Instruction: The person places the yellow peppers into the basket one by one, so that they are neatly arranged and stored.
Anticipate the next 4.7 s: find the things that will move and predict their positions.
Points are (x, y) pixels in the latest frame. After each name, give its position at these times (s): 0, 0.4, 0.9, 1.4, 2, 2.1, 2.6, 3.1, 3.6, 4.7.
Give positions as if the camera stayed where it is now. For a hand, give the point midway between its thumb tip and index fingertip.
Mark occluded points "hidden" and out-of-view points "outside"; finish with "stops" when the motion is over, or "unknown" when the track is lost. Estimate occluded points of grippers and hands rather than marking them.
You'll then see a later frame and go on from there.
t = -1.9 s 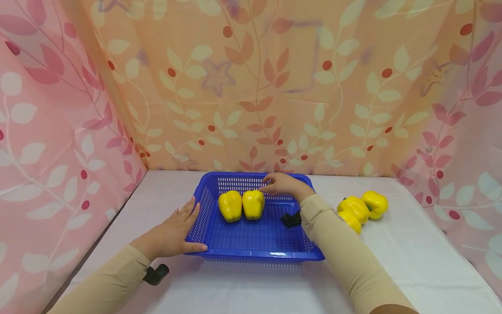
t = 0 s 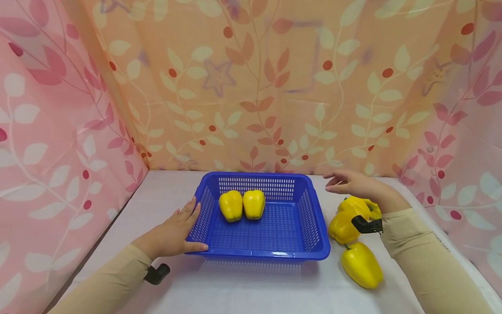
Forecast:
right hand: (325, 185) (343, 197) (357, 215) (361, 236) (360, 248) (360, 249) (357, 255) (357, 258) (356, 259) (358, 246)

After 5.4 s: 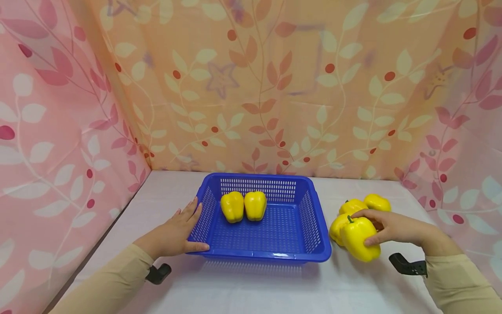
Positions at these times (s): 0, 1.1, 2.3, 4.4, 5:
yellow bell pepper: (360, 239) (339, 212) (302, 195) (278, 203) (277, 205)
right hand: (360, 230) (338, 206) (299, 190) (275, 200) (274, 200)

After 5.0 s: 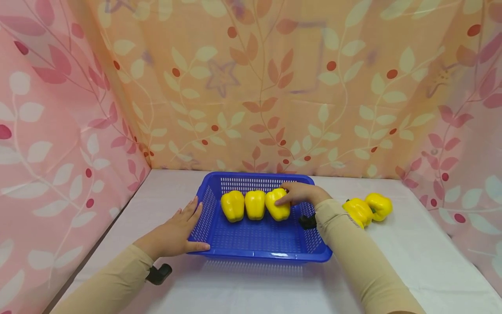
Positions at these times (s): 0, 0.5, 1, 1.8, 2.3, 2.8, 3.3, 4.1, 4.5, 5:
right hand: (275, 200) (275, 204) (275, 204) (275, 200) (277, 198) (280, 190) (288, 184) (317, 185) (334, 191) (354, 198)

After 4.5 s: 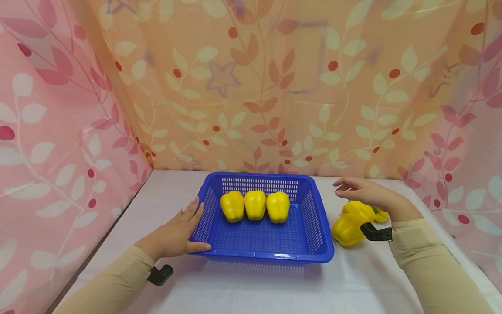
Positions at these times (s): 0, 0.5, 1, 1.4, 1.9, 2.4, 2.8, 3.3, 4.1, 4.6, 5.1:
yellow bell pepper: (348, 230) (348, 230) (348, 230) (348, 230) (349, 230) (346, 233) (343, 235) (343, 236) (341, 237) (338, 237) (337, 237)
right hand: (336, 191) (356, 199) (363, 210) (363, 216) (357, 224) (351, 225) (345, 227) (344, 229) (342, 237) (338, 230) (330, 227)

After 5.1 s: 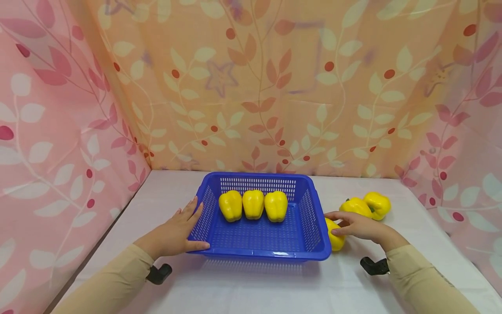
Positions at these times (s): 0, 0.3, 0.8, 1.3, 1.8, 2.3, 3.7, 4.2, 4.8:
yellow bell pepper: (334, 235) (337, 239) (337, 240) (336, 238) (339, 237) (342, 227) (322, 197) (298, 197) (277, 201)
right hand: (327, 225) (333, 233) (336, 238) (336, 234) (337, 234) (343, 224) (322, 194) (297, 193) (274, 197)

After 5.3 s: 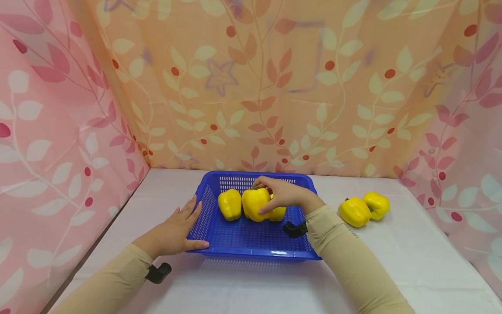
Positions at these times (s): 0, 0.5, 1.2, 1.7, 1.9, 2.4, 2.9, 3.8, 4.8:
yellow bell pepper: (256, 204) (242, 215) (241, 231) (242, 232) (242, 232) (236, 233) stops
right hand: (254, 202) (237, 214) (235, 231) (236, 232) (235, 230) (233, 229) (232, 228) (240, 212) (281, 195)

